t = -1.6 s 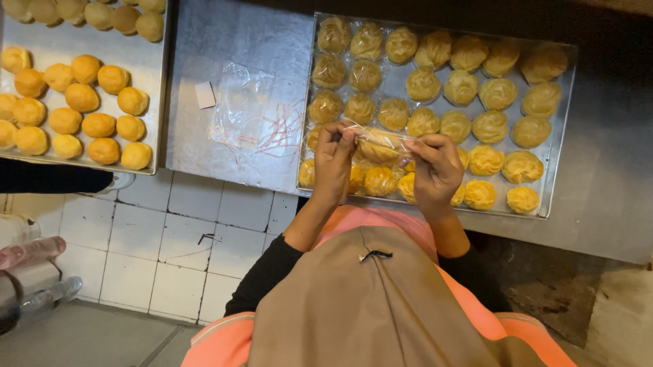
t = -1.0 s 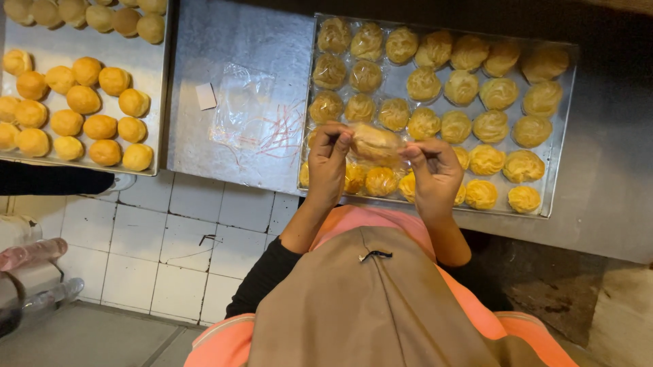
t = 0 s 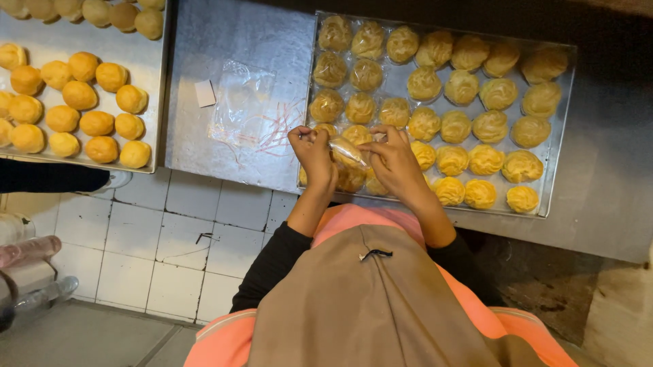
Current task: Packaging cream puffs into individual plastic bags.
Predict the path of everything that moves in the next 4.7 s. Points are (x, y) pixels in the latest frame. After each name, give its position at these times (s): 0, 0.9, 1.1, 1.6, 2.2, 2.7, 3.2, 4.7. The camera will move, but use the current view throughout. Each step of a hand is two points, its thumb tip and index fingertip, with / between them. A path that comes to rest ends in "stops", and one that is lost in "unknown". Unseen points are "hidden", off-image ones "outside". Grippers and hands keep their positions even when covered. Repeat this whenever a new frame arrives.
cream puff in clear bag: (347, 158) (416, 80) (409, 81) stops
stack of clear plastic bags: (242, 102) (242, 102) (242, 102) (242, 102) (241, 103) (281, 70) (284, 60) (244, 52)
left hand: (323, 132)/(303, 130) (290, 123)/(288, 121) (291, 124)/(292, 122) (270, 123)/(269, 108) (254, 107)/(251, 108) (273, 113)/(260, 95) (254, 118)/(254, 111) (168, 119)/(169, 118)
right hand: (373, 154)/(356, 150) (429, 65)/(437, 70) (420, 69)/(447, 52) (429, 82)/(447, 67) (422, 93)/(423, 81) (306, 64)/(290, 64) (323, 50)/(306, 56) (279, 36)/(283, 40)

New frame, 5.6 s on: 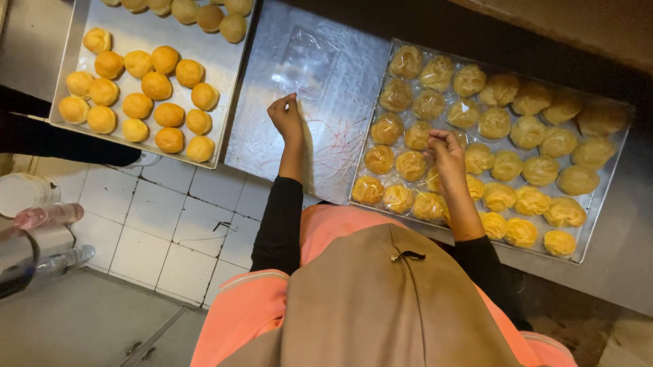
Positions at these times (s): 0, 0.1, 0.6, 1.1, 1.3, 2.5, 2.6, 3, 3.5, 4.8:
cream puff: (468, 81) (468, 81) (468, 81) (468, 81) (468, 81) (456, 97) (456, 99) (466, 86) (407, 147) (387, 138)
clear plastic bag: (304, 114) (303, 119) (389, 159) (400, 218) (378, 201) (313, 142) (321, 143) (344, 135) (384, 117) (390, 130)
left hand: (293, 97)/(295, 96) (292, 101)/(293, 100) (370, 173)/(379, 161) (389, 172)/(386, 166) (389, 168)/(391, 169) (284, 117)/(283, 102) (296, 123)/(292, 105) (323, 113)/(322, 95) (359, 115)/(355, 86) (418, 160)/(396, 109)
right hand: (431, 141)/(431, 133) (425, 144)/(426, 133) (387, 176)/(382, 113) (450, 194)/(422, 192) (437, 223)/(398, 199) (459, 94)/(478, 83) (460, 96)/(474, 85) (454, 99)/(474, 84) (429, 153)/(419, 131) (418, 177)/(413, 159)

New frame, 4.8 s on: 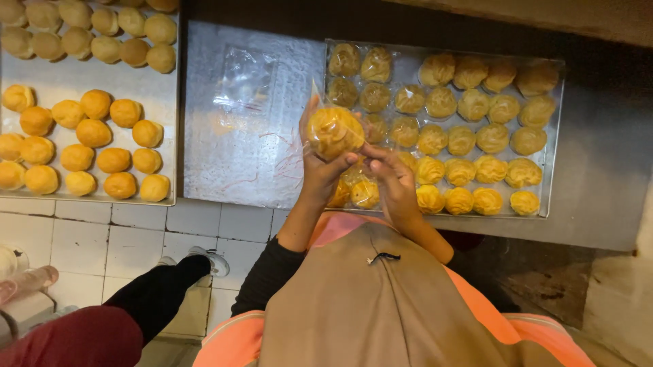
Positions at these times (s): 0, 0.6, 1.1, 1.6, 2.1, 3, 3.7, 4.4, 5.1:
cream puff: (335, 133) (356, 148) (412, 210) (424, 224) (416, 178) (414, 179) (368, 171) (400, 58) (391, 61)
clear plastic bag: (335, 124) (364, 146) (412, 212) (421, 223) (419, 179) (415, 173) (368, 170) (400, 58) (391, 61)
left hand: (365, 153)/(334, 103) (344, 173)/(359, 158) (422, 184)/(419, 177) (415, 205)/(416, 201) (297, 132)/(293, 135) (372, 150)/(372, 156) (340, 156)/(320, 146) (258, 157)/(258, 143) (256, 121)/(248, 94)
right hand: (373, 165)/(365, 148) (387, 160)/(389, 156) (409, 184)/(411, 187) (411, 191)/(415, 190) (440, 164)/(441, 164) (437, 158)/(453, 157) (386, 161)/(379, 159) (419, 41)/(417, 40) (409, 54)/(409, 44)

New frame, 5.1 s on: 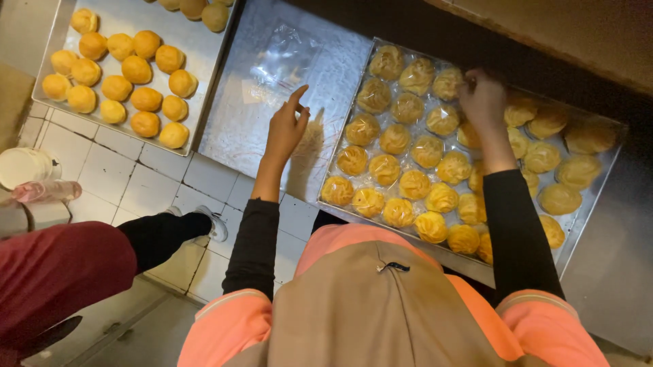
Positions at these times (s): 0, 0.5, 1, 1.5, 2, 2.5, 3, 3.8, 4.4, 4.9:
large cream puff: (481, 106) (481, 106) (481, 106) (481, 106) (481, 106) (481, 106) (481, 106) (481, 106) (477, 100) (499, 103)
clear plastic bag: hidden (282, 68) (375, 162) (398, 192) (413, 233) (409, 198) (389, 175) (345, 142) (349, 138) (376, 128)
left hand: (306, 112)/(306, 87) (283, 87)/(283, 89) (376, 142)/(368, 159) (396, 177)/(395, 157) (418, 195)/(414, 178) (418, 182)/(421, 172) (447, 229)/(457, 214) (317, 126)/(329, 109) (322, 122)/(334, 106) (343, 120)/(356, 98)
right hand: (466, 87)/(468, 78) (485, 125)/(482, 120) (393, 185)/(410, 123) (407, 179)/(412, 177) (458, 202)/(431, 184) (418, 199)/(425, 180) (409, 214)/(411, 192) (462, 133)/(456, 120) (473, 102)/(489, 89) (492, 124)/(515, 91)

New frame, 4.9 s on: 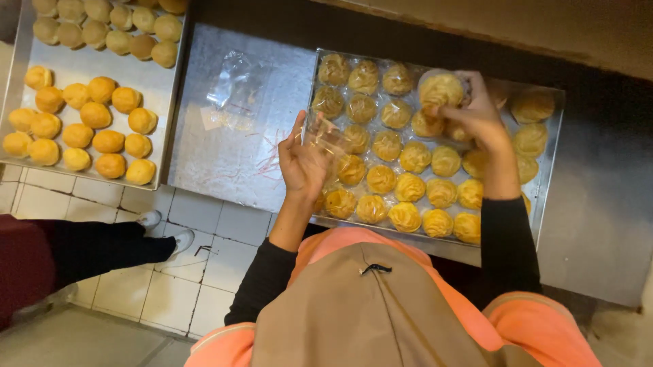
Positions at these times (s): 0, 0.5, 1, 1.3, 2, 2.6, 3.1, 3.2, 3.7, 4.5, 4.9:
large cream puff: (441, 92) (387, 176) (382, 186) (385, 184) (392, 181) (401, 178) (391, 180) (391, 180) (383, 185) (373, 180) (364, 187)
clear plastic bag: (326, 140) (339, 138) (337, 110) (351, 134) (350, 150) (358, 160) (357, 156) (363, 161) (361, 141) (358, 154) (360, 171)
left hand: (292, 138)/(302, 114) (311, 162)/(317, 107) (316, 167)/(322, 112) (337, 154)/(346, 143) (338, 156)/(349, 145) (335, 159)/(363, 155) (367, 186)/(371, 159) (367, 195)/(365, 158) (383, 197)/(377, 153) (388, 223)/(378, 170) (388, 223)/(370, 170)
right hand: (439, 112)/(453, 77) (403, 201)/(398, 150) (383, 219)/(400, 165) (387, 216)/(403, 163) (383, 211)/(413, 164) (395, 206)/(423, 156) (392, 212)/(407, 165) (397, 210)/(408, 166) (395, 214)/(405, 172) (389, 203)/(390, 168) (384, 215)/(386, 184)

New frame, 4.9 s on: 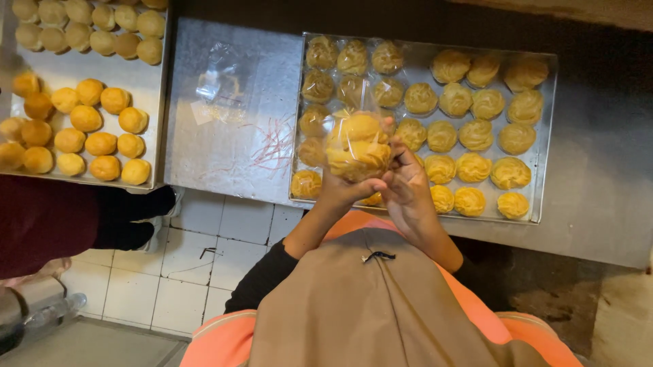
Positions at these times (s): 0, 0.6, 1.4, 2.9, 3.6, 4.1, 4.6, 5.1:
large cream puff: (358, 146) (345, 138) (375, 157) (397, 143) (397, 154) (383, 144) (371, 139) (375, 141)
clear plastic bag: (355, 135) (342, 133) (376, 155) (397, 143) (397, 152) (386, 142) (371, 138) (375, 140)
left hand: (385, 188)/(365, 136) (399, 158)/(381, 142) (340, 135)/(324, 94) (274, 94)/(274, 98) (388, 150)/(384, 136) (360, 126)/(353, 130) (348, 129)/(360, 123) (352, 133)/(358, 122)
right hand: (379, 173)/(381, 147) (392, 161)/(383, 149) (402, 152)/(403, 149) (418, 147)/(421, 145) (415, 149)/(417, 147) (420, 131)/(438, 130) (391, 155)/(389, 127) (390, 138)/(390, 134)

